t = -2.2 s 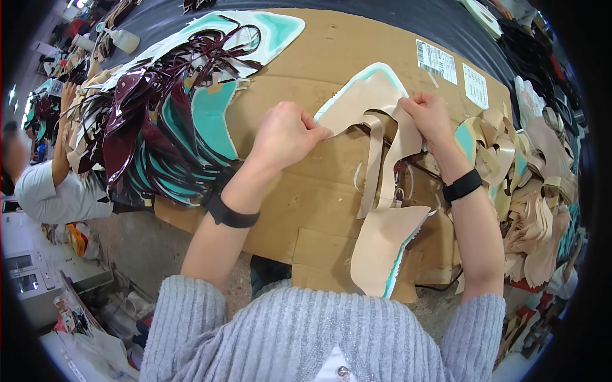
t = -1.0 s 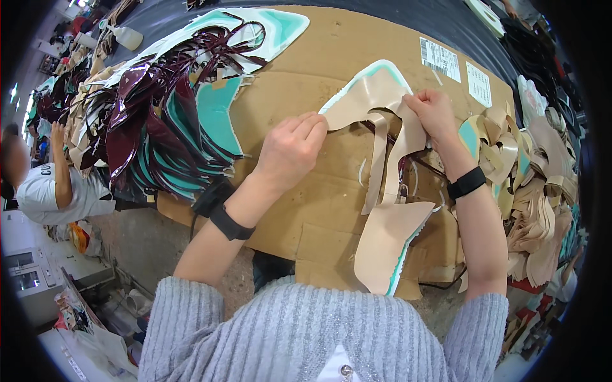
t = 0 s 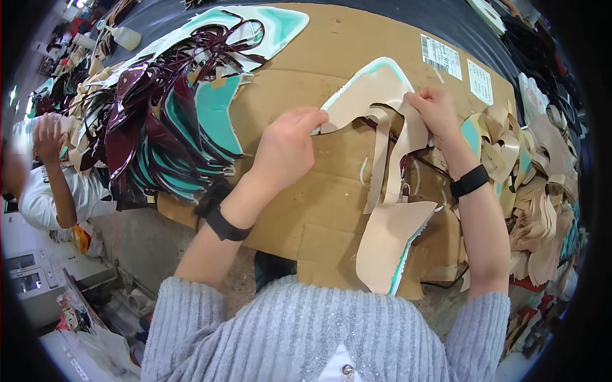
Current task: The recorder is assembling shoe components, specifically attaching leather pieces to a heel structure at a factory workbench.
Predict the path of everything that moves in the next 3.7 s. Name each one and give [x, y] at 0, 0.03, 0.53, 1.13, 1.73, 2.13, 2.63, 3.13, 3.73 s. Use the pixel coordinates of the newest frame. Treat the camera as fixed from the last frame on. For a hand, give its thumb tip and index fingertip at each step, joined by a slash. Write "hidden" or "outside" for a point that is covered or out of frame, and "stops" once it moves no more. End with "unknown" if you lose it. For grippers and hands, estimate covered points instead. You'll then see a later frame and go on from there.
beige leather shoe lining: [398, 155] [398, 155] [398, 156] [400, 153] [389, 171] [390, 176] [389, 179] [389, 185] [390, 185]
left hand: [304, 126]/[320, 116] [304, 127]/[322, 117] [321, 133]/[333, 122] [373, 104]/[377, 78] [403, 156]/[403, 99] [399, 165]/[410, 118] [396, 169]/[414, 124] [395, 170]/[418, 133] [398, 165]/[419, 131]
right hand: [409, 95]/[413, 102] [409, 95]/[413, 102] [408, 97]/[412, 104] [407, 98]/[411, 105] [415, 113]/[418, 125] [417, 133]/[421, 146] [420, 145]/[419, 156] [423, 145]/[422, 157] [453, 135]/[450, 126]

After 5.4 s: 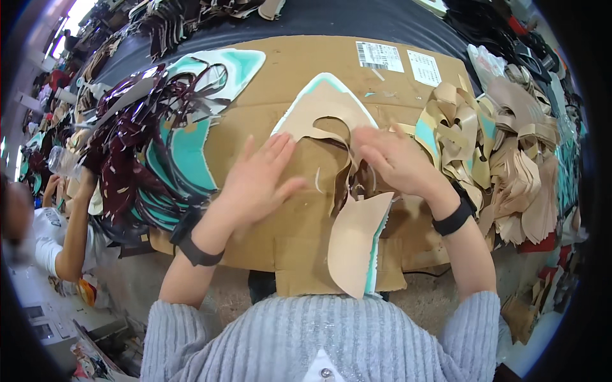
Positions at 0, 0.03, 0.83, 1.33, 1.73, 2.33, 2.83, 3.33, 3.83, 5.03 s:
beige leather shoe lining: [352, 177] [352, 177] [352, 177] [352, 177] [352, 177] [352, 177] [352, 177] [352, 177] [352, 177] [355, 191]
stack of glossy burgundy shoe uppers: [139, 148] [139, 148] [139, 148] [139, 148] [139, 148] [149, 148] [155, 129] [162, 117] [166, 119] [156, 150]
left hand: [303, 173]/[289, 128] [301, 167]/[284, 123] [266, 168]/[267, 140] [284, 182]/[273, 151] [75, 173]/[85, 165] [100, 116]/[132, 114] [106, 113]/[128, 103] [108, 105]/[127, 95] [99, 125]/[114, 119] [339, 245]/[373, 231]
right hand: [365, 151]/[357, 125] [366, 151]/[359, 126] [308, 164]/[279, 144] [306, 162]/[286, 144] [232, 96]/[237, 98] [204, 152]/[210, 144] [180, 165]/[189, 142] [188, 162]/[194, 143] [189, 210]/[209, 147] [410, 226]/[399, 203]

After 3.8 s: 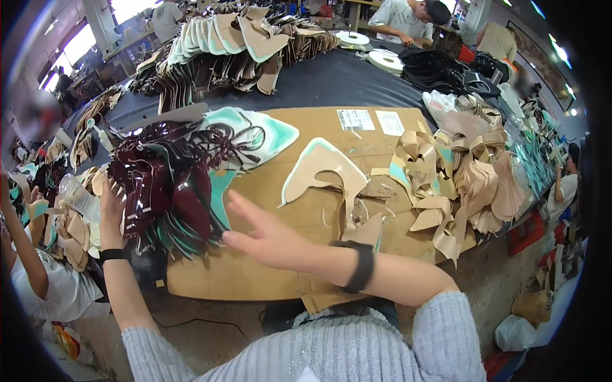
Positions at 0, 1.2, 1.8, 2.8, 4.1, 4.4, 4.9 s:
beige leather shoe lining: [349, 205] [347, 216] [347, 209] [348, 202] [352, 217] stops
teal-backed shoe upper with straps: [354, 213] [354, 213] [364, 253] [359, 215] stops
stack of glossy burgundy shoe uppers: [164, 181] [173, 193] stops
left hand: [101, 177]/[114, 175] [344, 260]/[369, 242] [339, 234]/[343, 232] [326, 210]/[342, 192] [331, 230]/[351, 218] [337, 253]/[353, 235] [337, 254]/[353, 239]
right hand: [226, 238]/[233, 192] [396, 232]/[382, 215] [376, 250]/[363, 232] [397, 223]/[387, 216] [383, 257]/[372, 247] [386, 257]/[376, 251] [386, 255]/[375, 252]

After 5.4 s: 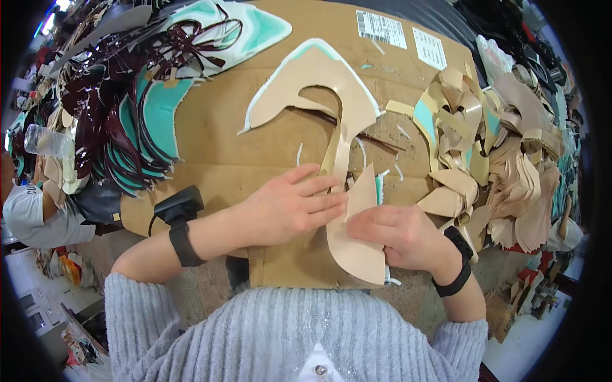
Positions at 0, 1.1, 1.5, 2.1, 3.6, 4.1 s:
beige leather shoe lining: [341, 167] [341, 176] stops
left hand: [313, 221]/[339, 207] [316, 225]/[341, 213] [317, 228]/[346, 214] [320, 227]/[356, 220] [327, 227]/[356, 216] [330, 242]/[364, 225]
right hand: [373, 240]/[358, 233] [377, 238]/[358, 232] [376, 245]/[364, 238] [404, 217]/[394, 213] [379, 198]/[377, 205] [379, 196]/[374, 202]

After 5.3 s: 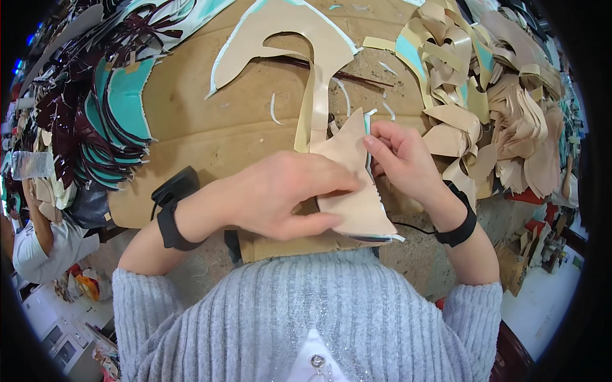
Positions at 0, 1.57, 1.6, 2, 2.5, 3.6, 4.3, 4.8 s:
beige leather shoe lining: [319, 129] [316, 132] [316, 133] [315, 122] [314, 99] [337, 109] [338, 109] [330, 100]
teal-backed shoe upper with straps: [334, 125] [331, 126] [331, 127] [333, 105] [338, 84] [364, 96] [371, 100] [360, 85]
left hand: [325, 205]/[348, 180] [312, 213]/[339, 192] [312, 212]/[339, 192] [312, 216]/[317, 212] [329, 133]/[317, 127] [319, 126]/[297, 150] [322, 148]/[303, 157] [316, 145]/[297, 162]
right hand: [365, 140]/[364, 150] [365, 140]/[375, 171] [359, 150]/[374, 178] [354, 145]/[362, 156] [351, 134]/[353, 129] [347, 139]/[343, 140] [346, 146]/[346, 144] [353, 124]/[337, 133]

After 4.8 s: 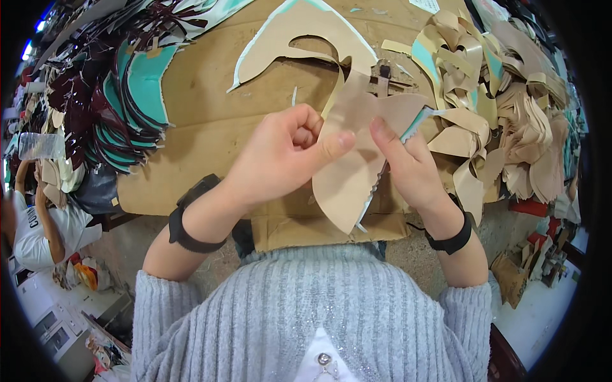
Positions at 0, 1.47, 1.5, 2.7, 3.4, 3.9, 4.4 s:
beige leather shoe lining: [354, 95] [351, 97] [351, 97] [335, 98] [339, 100] [331, 97] [333, 92]
teal-backed shoe upper with straps: [382, 84] [378, 84] [378, 85] [355, 85] [363, 87] [350, 86] [357, 75]
left hand: [338, 137]/[319, 152] [338, 130]/[313, 133] [341, 134]/[315, 134] [351, 125]/[342, 127] [335, 155]/[305, 166] [343, 121]/[319, 136] [338, 140]/[324, 157]
right hand: [375, 118]/[357, 128] [369, 122]/[361, 135] [369, 123]/[361, 135] [363, 126]/[354, 150] [358, 130]/[358, 134] [357, 133]/[348, 141] [354, 117]/[346, 117]

